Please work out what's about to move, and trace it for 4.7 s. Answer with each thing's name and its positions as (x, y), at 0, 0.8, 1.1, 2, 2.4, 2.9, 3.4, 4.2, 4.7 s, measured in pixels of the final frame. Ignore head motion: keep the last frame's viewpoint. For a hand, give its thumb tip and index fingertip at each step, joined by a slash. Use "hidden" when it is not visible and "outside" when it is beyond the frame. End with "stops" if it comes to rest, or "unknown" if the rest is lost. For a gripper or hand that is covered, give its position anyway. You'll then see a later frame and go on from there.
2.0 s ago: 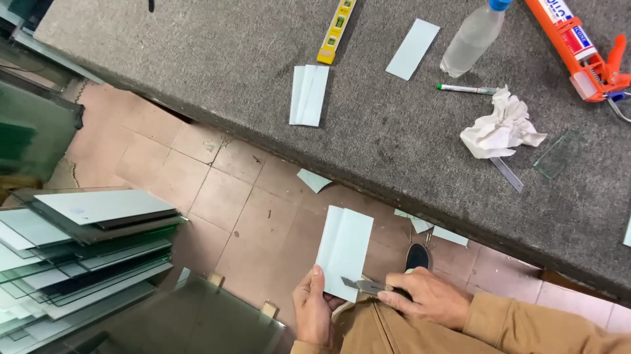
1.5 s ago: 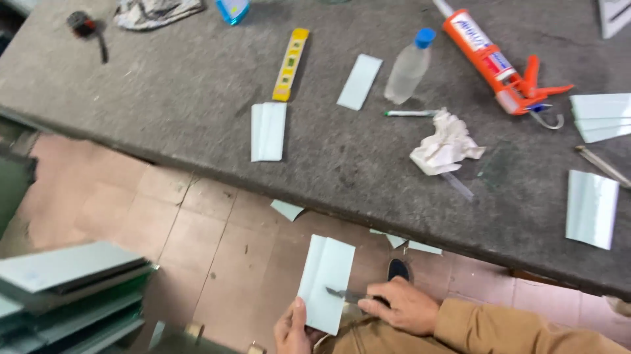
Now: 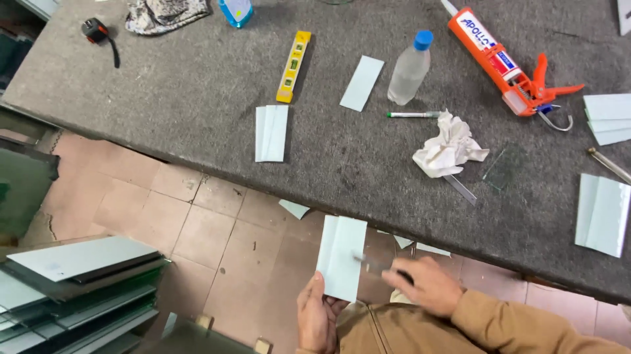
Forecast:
stack of pale glass strips: (341, 257) (349, 214) (369, 204) stops
utility knife: (385, 269) (418, 246) (443, 246) (374, 229) (389, 230) (372, 225) (375, 224) (362, 215) (405, 221)
left hand: (315, 278)/(335, 272) (362, 238)/(355, 221) (385, 220)/(380, 219) (350, 215)/(335, 183) (345, 213)/(340, 176) (350, 210)/(345, 179) (347, 210)/(342, 177) stops
right hand: (387, 276)/(395, 286) (423, 260)/(425, 267) (446, 260)/(447, 270) (370, 243)/(379, 249) (380, 243)/(387, 249) (367, 235)/(374, 245) (369, 234)/(375, 244) (358, 223)/(367, 236) (398, 226)/(398, 246)

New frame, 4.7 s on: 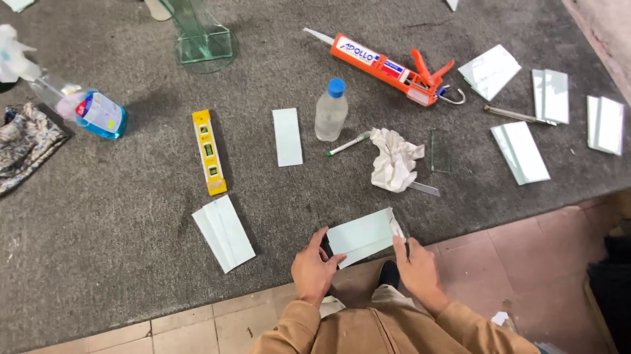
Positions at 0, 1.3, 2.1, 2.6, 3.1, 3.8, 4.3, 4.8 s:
stack of pale glass strips: (363, 237) (368, 235) (371, 235) (370, 235) (368, 236) (369, 236) (366, 240) (396, 234)
utility knife: (398, 232) (350, 256) (403, 250) (409, 254) (402, 248) (358, 240) (393, 245) (460, 236)
left hand: (343, 257)/(326, 230) (334, 259)/(324, 230) (337, 253)/(327, 242) (339, 253)/(326, 246) (347, 249)/(326, 245) (339, 251)/(327, 246) (344, 255)/(325, 244) (376, 203)/(358, 189)
right hand: (397, 242)/(405, 257) (349, 267)/(362, 270) (402, 260)/(404, 270) (409, 269)/(412, 277) (401, 261)/(409, 269) (361, 253)/(375, 260) (391, 267)/(402, 249) (466, 246)/(450, 260)

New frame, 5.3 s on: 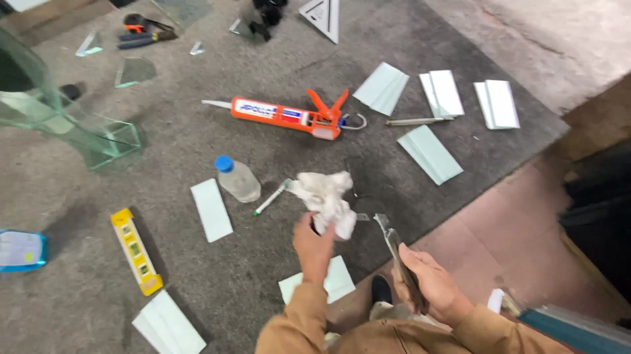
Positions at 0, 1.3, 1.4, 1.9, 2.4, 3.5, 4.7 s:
stack of pale glass strips: (327, 281) (327, 281) (327, 281) (327, 281) (327, 281) (317, 267) (272, 242)
utility knife: (397, 254) (374, 261) (368, 257) (386, 249) (397, 266) (391, 294) (367, 247)
crumpled white tissue: (326, 201) (334, 233) (332, 234) (211, 273) (208, 281) stops
left hand: (333, 226)/(319, 214) (338, 244)/(338, 246) (335, 243)/(334, 247) (221, 287)/(209, 282) (318, 316)/(317, 315) (299, 274)/(304, 271) (305, 248)/(278, 240)
right hand: (405, 246)/(401, 281) (372, 264)/(387, 278) (371, 263)/(386, 274) (397, 260)/(392, 276) (400, 267)/(395, 267) (392, 301)/(398, 298) (377, 266)/(371, 254)

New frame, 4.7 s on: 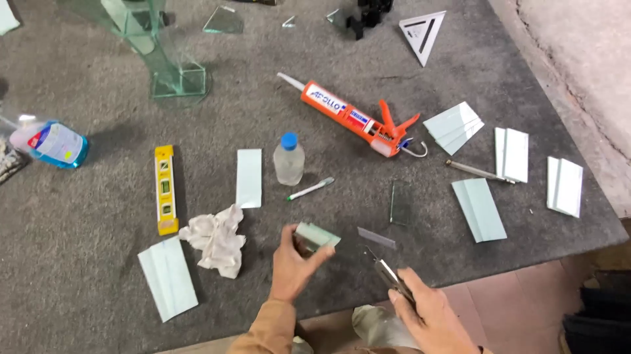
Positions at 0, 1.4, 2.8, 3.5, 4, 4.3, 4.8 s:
stack of pale glass strips: (315, 237) (328, 245) (326, 237) (324, 235) (330, 237) stops
utility knife: (392, 278) (353, 246) (341, 236) (339, 229) (347, 228) (355, 229) (368, 250)
left hand: (332, 253)/(306, 232) (346, 255)/(309, 229) (339, 256)/(307, 226) (338, 253)/(306, 225) (345, 253)/(310, 226) stops
right hand: (396, 302)/(394, 287) (375, 260)/(363, 240) (356, 249)/(360, 239) (357, 239)/(361, 236) (368, 244)/(363, 229) (372, 253)/(374, 239) (386, 268)/(388, 256)

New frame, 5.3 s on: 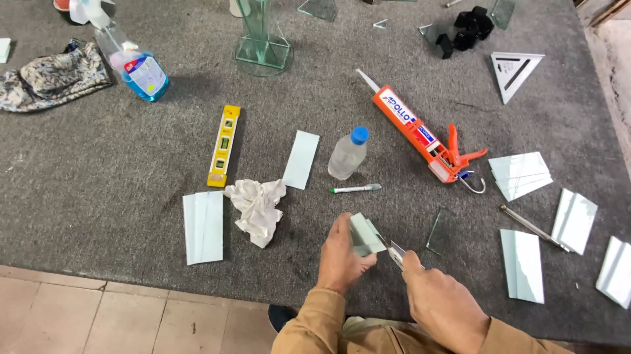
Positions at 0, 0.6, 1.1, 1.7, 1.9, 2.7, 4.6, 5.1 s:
stack of pale glass strips: (366, 235) (352, 228) (365, 249) (367, 249) (365, 251) (364, 250) hidden hidden
utility knife: (397, 256) (407, 267) (422, 257) (412, 255) (404, 255) (388, 254) outside outside
left hand: (371, 257)/(353, 217) (353, 248)/(352, 213) (349, 255)/(363, 243) (355, 259)/(367, 245) (356, 260)/(364, 246) (350, 258)/(358, 243) unknown
right hand: (411, 283)/(415, 273) (416, 284)/(414, 266) (432, 270)/(432, 253) (422, 264)/(426, 252) (414, 261)/(416, 247) (411, 265)/(414, 257) outside outside

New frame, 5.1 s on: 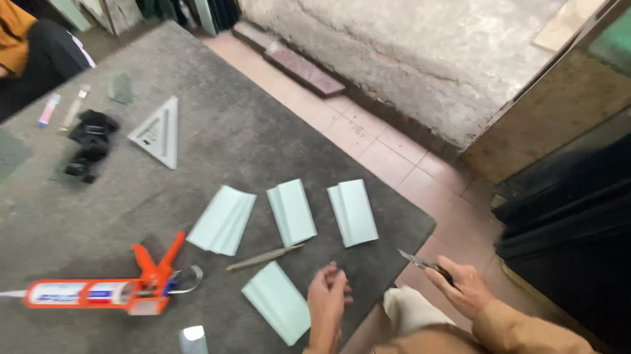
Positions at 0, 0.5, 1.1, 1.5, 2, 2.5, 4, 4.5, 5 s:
utility knife: (429, 265) (411, 210) (406, 215) (403, 215) (389, 196) (381, 189) (375, 180) (408, 180) (417, 197)
stack of pale glass strips: (353, 212) (363, 181) (361, 184) (359, 184) (359, 184) (358, 184) (357, 190) (365, 179) (369, 194)
left hand: (341, 277)/(338, 269) (363, 219)/(352, 223) (352, 216)/(363, 221) (351, 215)/(362, 221) (352, 214)/(361, 222) (349, 215)/(358, 221) (349, 216)/(356, 222) (367, 224)/(367, 217) (379, 245)/(341, 225)
right hand: (431, 274)/(440, 277) (416, 214)/(421, 210) (412, 213)/(418, 211) (408, 212)/(417, 212) (395, 194)/(402, 195) (384, 188)/(390, 189) (380, 181)/(383, 180) (418, 182)/(420, 192) (427, 200)/(434, 206)

